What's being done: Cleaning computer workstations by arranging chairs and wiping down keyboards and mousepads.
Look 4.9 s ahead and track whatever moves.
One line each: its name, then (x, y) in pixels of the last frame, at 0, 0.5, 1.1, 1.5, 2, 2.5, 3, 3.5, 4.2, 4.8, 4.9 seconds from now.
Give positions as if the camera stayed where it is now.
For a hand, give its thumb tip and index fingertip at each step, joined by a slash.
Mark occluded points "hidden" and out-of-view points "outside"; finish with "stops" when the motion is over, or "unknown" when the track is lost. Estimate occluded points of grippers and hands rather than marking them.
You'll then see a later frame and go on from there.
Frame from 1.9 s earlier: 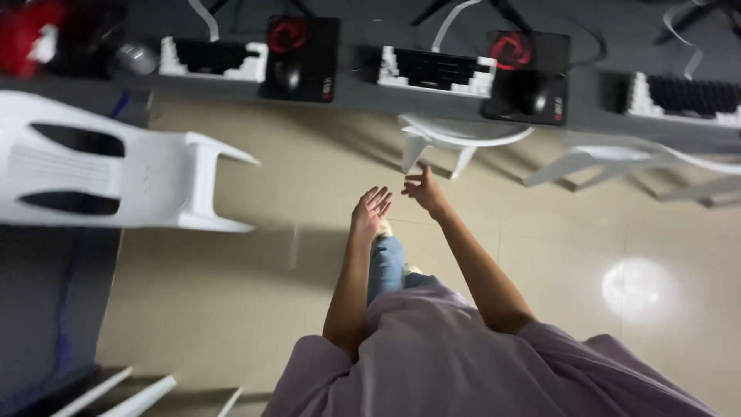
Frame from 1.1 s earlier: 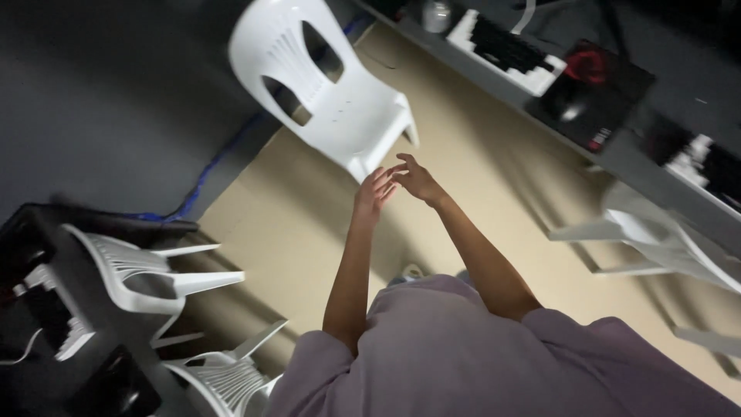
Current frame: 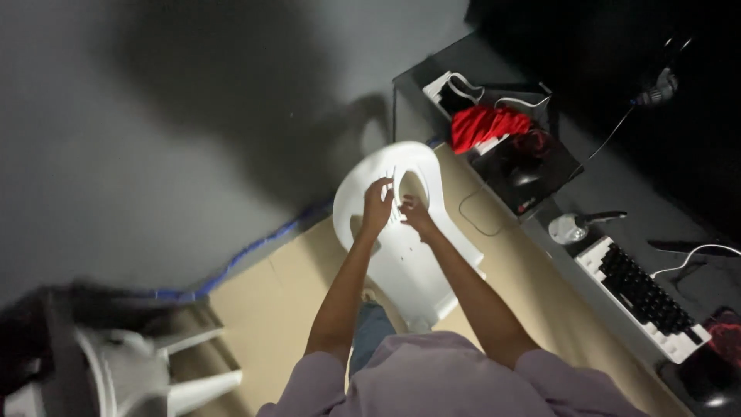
white plastic chair: (403, 237) (403, 237) (428, 208) (430, 215) (430, 226) (438, 228) (474, 208) (490, 264) outside outside outside
left hand: (391, 190)/(393, 182) (405, 209)/(410, 215) (390, 185)/(393, 174) (394, 189)/(405, 200) (395, 209)/(400, 206) (397, 204)/(405, 203) (401, 200)/(400, 198) (435, 200)/(431, 189) (703, 376)/(697, 367) (605, 389)/(612, 378) (557, 374)/(573, 352)
right hand: (398, 207)/(400, 196) (408, 208)/(399, 212) (410, 196)/(409, 199) (406, 202)/(403, 209) (387, 203)/(406, 215) (398, 210)/(410, 219) (432, 213)/(445, 216) (495, 277)/(493, 271) outside outside outside

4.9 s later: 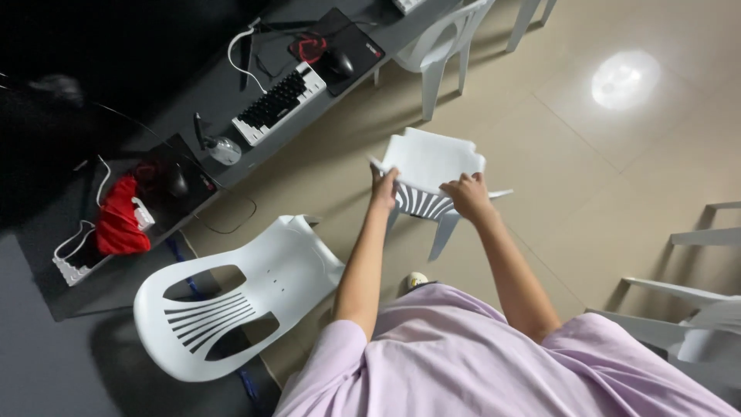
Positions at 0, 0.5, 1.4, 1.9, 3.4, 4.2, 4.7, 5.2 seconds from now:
white plastic chair: (431, 182) (402, 183) (377, 112) (385, 124) (369, 156) stops
white plastic chair: (243, 298) (243, 298) (243, 298) (243, 298) (281, 314) (294, 304) (258, 294) (256, 274)
left hand: (398, 169)/(382, 155) (380, 227)/(375, 220) (359, 166)/(366, 162) (335, 216)/(341, 211) (270, 325)/(240, 333) (277, 344)/(270, 352) (297, 325)/(296, 325) (274, 300)/(268, 299)
right hand: (458, 195)/(443, 189) (466, 204)/(448, 206) (384, 130)/(394, 123) (375, 142)/(376, 143) (279, 320)/(279, 302) (247, 345)/(256, 318) (276, 353)/(234, 346) (302, 281)/(286, 274)

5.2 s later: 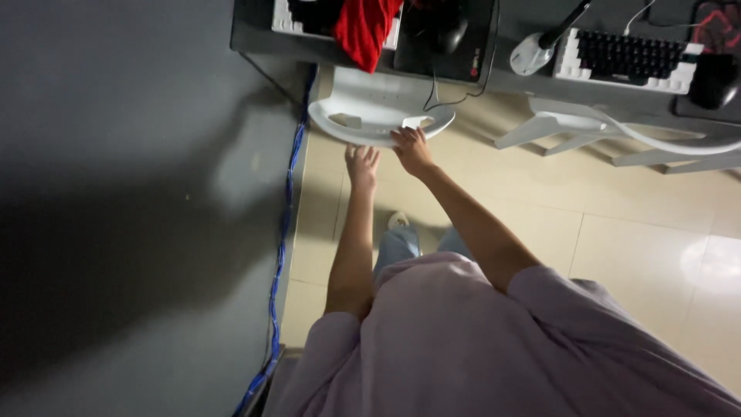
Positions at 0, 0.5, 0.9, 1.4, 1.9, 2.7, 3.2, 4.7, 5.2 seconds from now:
white plastic chair: (380, 110) (375, 117) (351, 127) (368, 118) (374, 113) (372, 95) (372, 87) stops
red cloth: (366, 29) (366, 29) (366, 29) (366, 29) (366, 29) outside (509, 35) (511, 89) (485, 106)
clear spray bottle with black trigger: (536, 51) (536, 51) (536, 51) (536, 51) (536, 51) (536, 51) (536, 51) (531, 72) (543, 95)
left hand: (365, 144)/(357, 137) (369, 120)/(354, 121) (347, 134)/(317, 135) (346, 120)/(353, 110) (363, 122)/(368, 147) (382, 49)/(387, 33) (496, 46)/(508, 28) (486, 61)/(480, 71) (497, 104)/(496, 87)
right hand: (397, 151)/(390, 132) (390, 142)/(402, 105) (378, 152)/(380, 107) (404, 139)/(384, 128) (440, 131)/(455, 124) (431, 116)/(453, 97) (479, 72)/(503, 60) (504, 75)/(548, 63) (531, 92)/(544, 93)

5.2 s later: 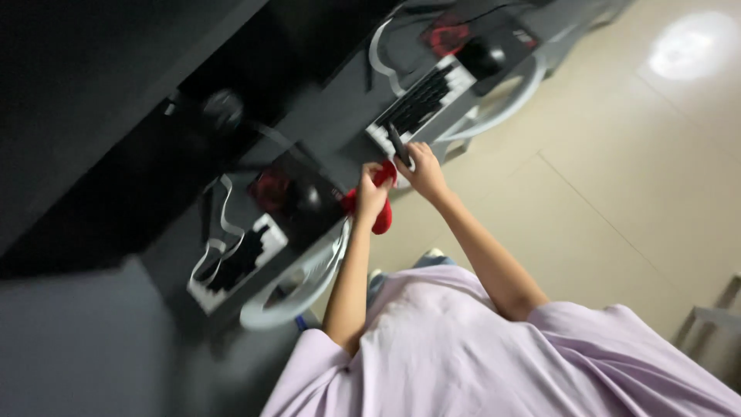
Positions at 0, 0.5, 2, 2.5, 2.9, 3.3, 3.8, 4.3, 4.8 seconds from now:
red cloth: (377, 199) (499, 145) hidden outside outside outside outside outside outside
clear spray bottle with black trigger: (401, 160) (516, 155) outside outside outside outside outside outside outside
left hand: (390, 175)/(378, 168) (505, 123)/(513, 114) unknown
right hand: (396, 157)/(404, 150) (519, 137)/(543, 126) unknown

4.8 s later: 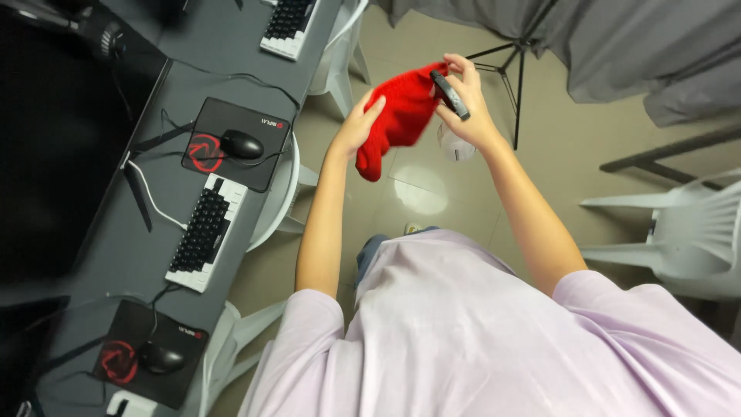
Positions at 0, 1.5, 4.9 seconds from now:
red cloth: (399, 114) (297, 94) (304, 107)
clear spray bottle with black trigger: (455, 125) (344, 122) hidden
left hand: (388, 102)/(391, 92) (265, 64)/(267, 53) (278, 111)/(272, 116)
right hand: (440, 106)/(436, 91) (337, 114)/(332, 110) unknown

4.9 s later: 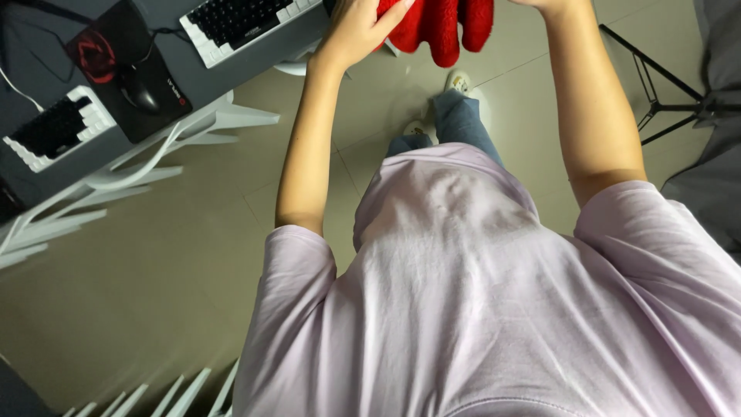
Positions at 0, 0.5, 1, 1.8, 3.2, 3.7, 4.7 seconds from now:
red cloth: (440, 25) (450, 7) outside outside outside outside outside
left hand: (410, 4)/outside outside outside outside outside outside outside

